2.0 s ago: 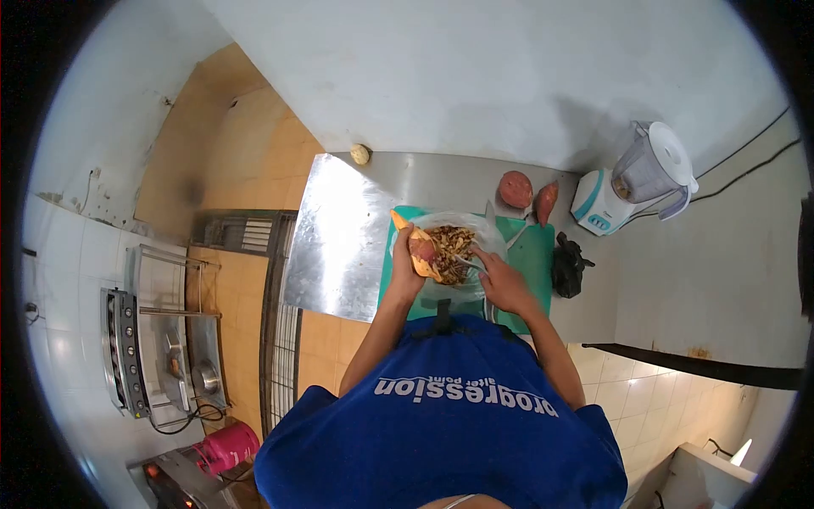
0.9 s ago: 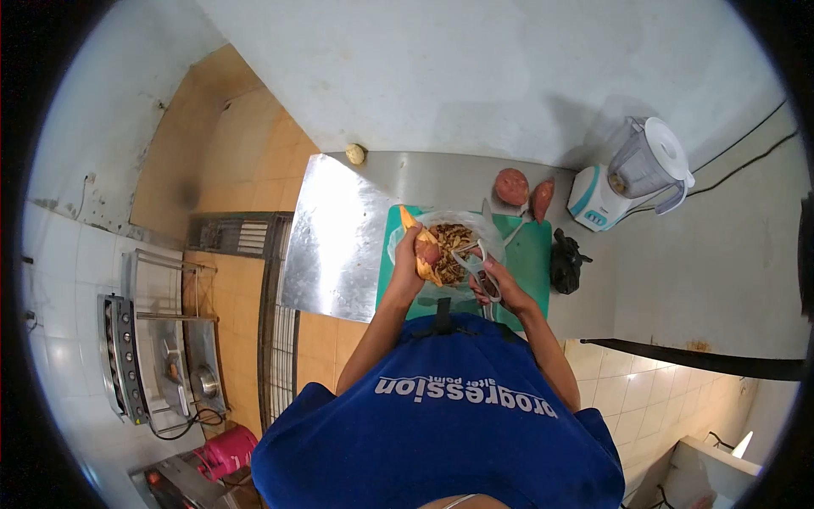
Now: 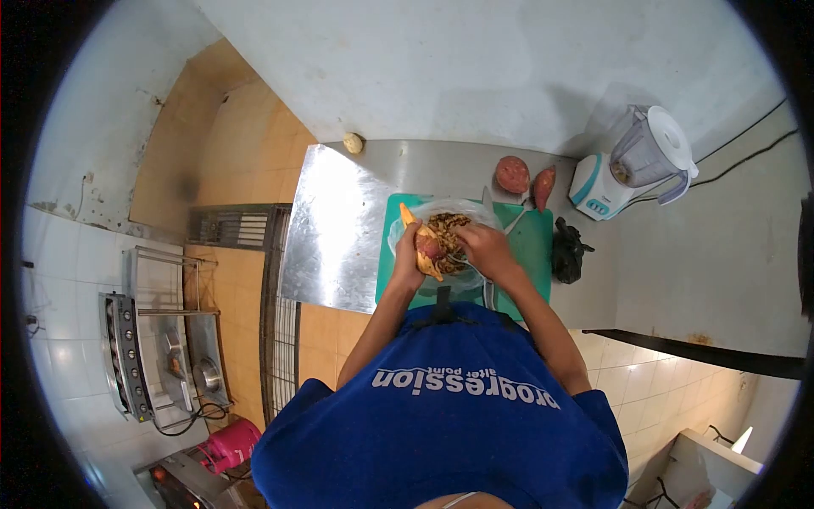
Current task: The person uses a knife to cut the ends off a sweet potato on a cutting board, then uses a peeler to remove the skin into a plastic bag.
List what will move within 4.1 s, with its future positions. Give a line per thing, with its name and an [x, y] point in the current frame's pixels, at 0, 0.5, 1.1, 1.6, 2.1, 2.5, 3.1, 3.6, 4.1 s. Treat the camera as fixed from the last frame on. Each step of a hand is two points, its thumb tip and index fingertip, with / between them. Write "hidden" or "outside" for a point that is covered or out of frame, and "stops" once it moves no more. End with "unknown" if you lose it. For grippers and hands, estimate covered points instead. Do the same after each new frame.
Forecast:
white Y-shaped peeler: [468, 263] [468, 263] [468, 263] [468, 263] [468, 263] [468, 263] [468, 263] [470, 263] [484, 254]
left hand: [419, 217]/[430, 224] [415, 218]/[430, 222] [416, 219]/[430, 222] [416, 219]/[431, 222] [418, 220]/[427, 230] [419, 218]/[431, 225] [416, 218]/[430, 224] [416, 211]/[433, 215] [405, 206]/[418, 210]
right hand: [458, 243]/[457, 228] [455, 246]/[458, 228] [461, 242]/[462, 228] [468, 237]/[466, 228] [468, 224]/[465, 214] [466, 238]/[465, 229] [459, 230]/[468, 229] [473, 267]/[473, 236] [490, 248]/[467, 236]

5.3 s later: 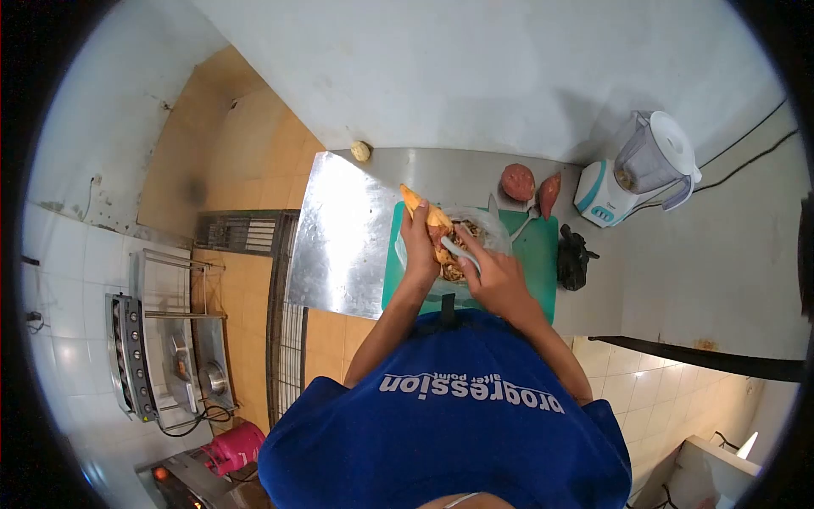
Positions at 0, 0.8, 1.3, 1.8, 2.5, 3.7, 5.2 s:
partly peeled orange sweet potato: [434, 223] [436, 219] [437, 222] [434, 218] [413, 204] [420, 205] [427, 205]
white Y-shaped peeler: [459, 252] [461, 245] [460, 246] [460, 239] [465, 246] [464, 236] [459, 234]
left hand: [422, 198]/[425, 202] [422, 189]/[425, 191] [423, 192]/[425, 200] [422, 190]/[424, 197] [398, 174]/[402, 179] [409, 178]/[418, 186] [401, 176]/[424, 182]

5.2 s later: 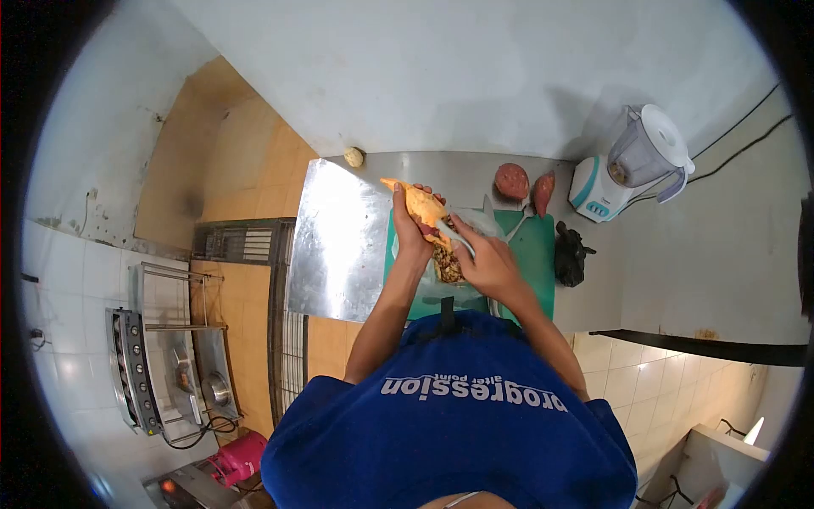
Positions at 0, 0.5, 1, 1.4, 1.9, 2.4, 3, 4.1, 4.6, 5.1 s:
partly peeled orange sweet potato: [422, 209] [418, 207] [423, 208] [421, 205] [423, 204] [426, 204] [430, 202] [414, 220] [408, 225] [416, 222]
white Y-shaped peeler: [455, 237] [451, 246] [454, 239] [452, 240] [457, 244] [462, 237] [462, 243] [461, 265] [467, 262] [444, 250]
left hand: [395, 181]/[418, 186] [390, 178]/[415, 184] [392, 183]/[416, 187] [393, 181]/[417, 185] [391, 175]/[418, 180] [393, 175]/[420, 180] [400, 171]/[426, 179] [388, 188]/[410, 194] [380, 196]/[402, 200] [396, 202]/[410, 201]
right hand: [455, 243]/[454, 212] [455, 253]/[452, 227] [456, 246]/[454, 218] [459, 248]/[455, 217] [462, 249]/[456, 222] [465, 240]/[462, 210] [469, 250]/[461, 222] [466, 263]/[456, 239] [468, 270]/[461, 250] [447, 258]/[443, 232]

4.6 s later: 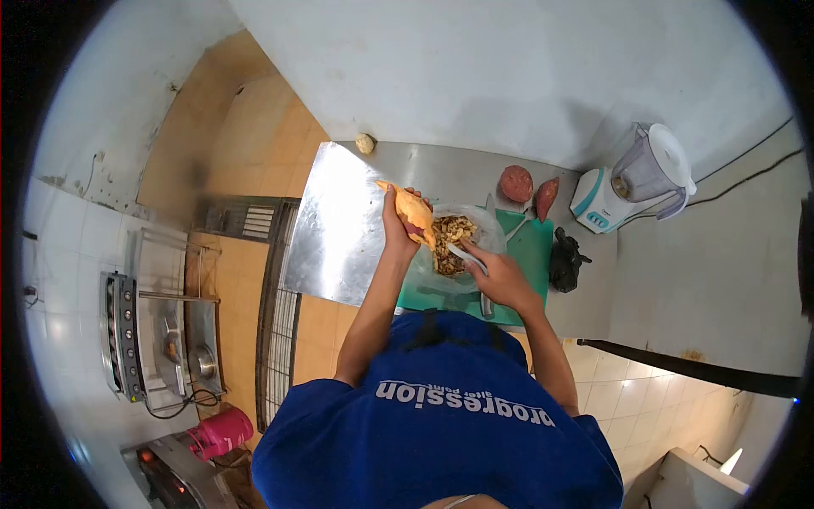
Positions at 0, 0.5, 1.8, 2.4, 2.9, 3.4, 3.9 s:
partly peeled orange sweet potato: [412, 214] [420, 212] [425, 206] [434, 210] [427, 214] [423, 210] [414, 213]
white Y-shaped peeler: [466, 256] [445, 241] [435, 227] [443, 212] [436, 200] [466, 192] [447, 209]
left hand: [388, 183]/[409, 189] [403, 191]/[416, 191] [409, 187]/[426, 195] [416, 191]/[432, 192] [415, 199]/[421, 190] [410, 220]/[428, 188] [403, 214]/[427, 196]
right hand: [466, 263]/[461, 244] [447, 249]/[446, 224] [433, 235]/[438, 209] [443, 217]/[442, 188] [437, 204]/[437, 178] [465, 192]/[467, 167] [450, 214]/[443, 182]

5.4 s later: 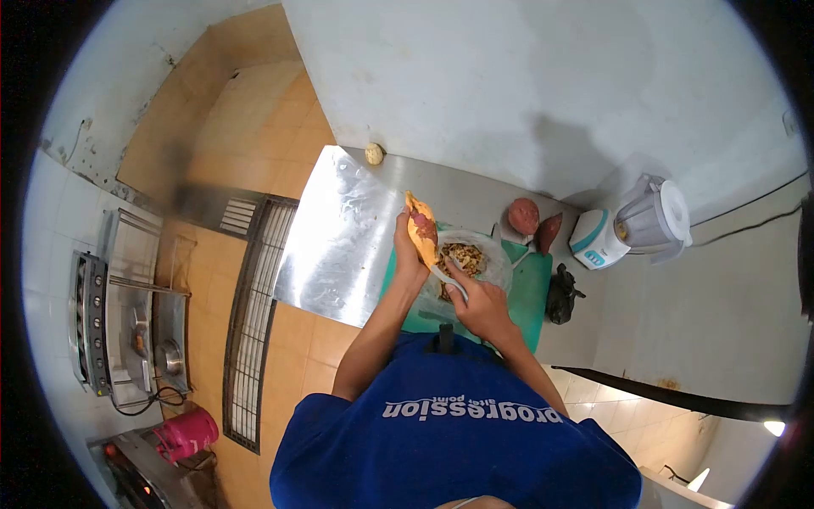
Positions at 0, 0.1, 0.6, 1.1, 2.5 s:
white Y-shaped peeler: [449, 280] [452, 269] [450, 269] [451, 269] [442, 255]
right hand: [452, 283]/[450, 254] [453, 279]/[451, 250] [452, 272]/[454, 243] [452, 275]/[454, 247] [448, 262]/[447, 235]

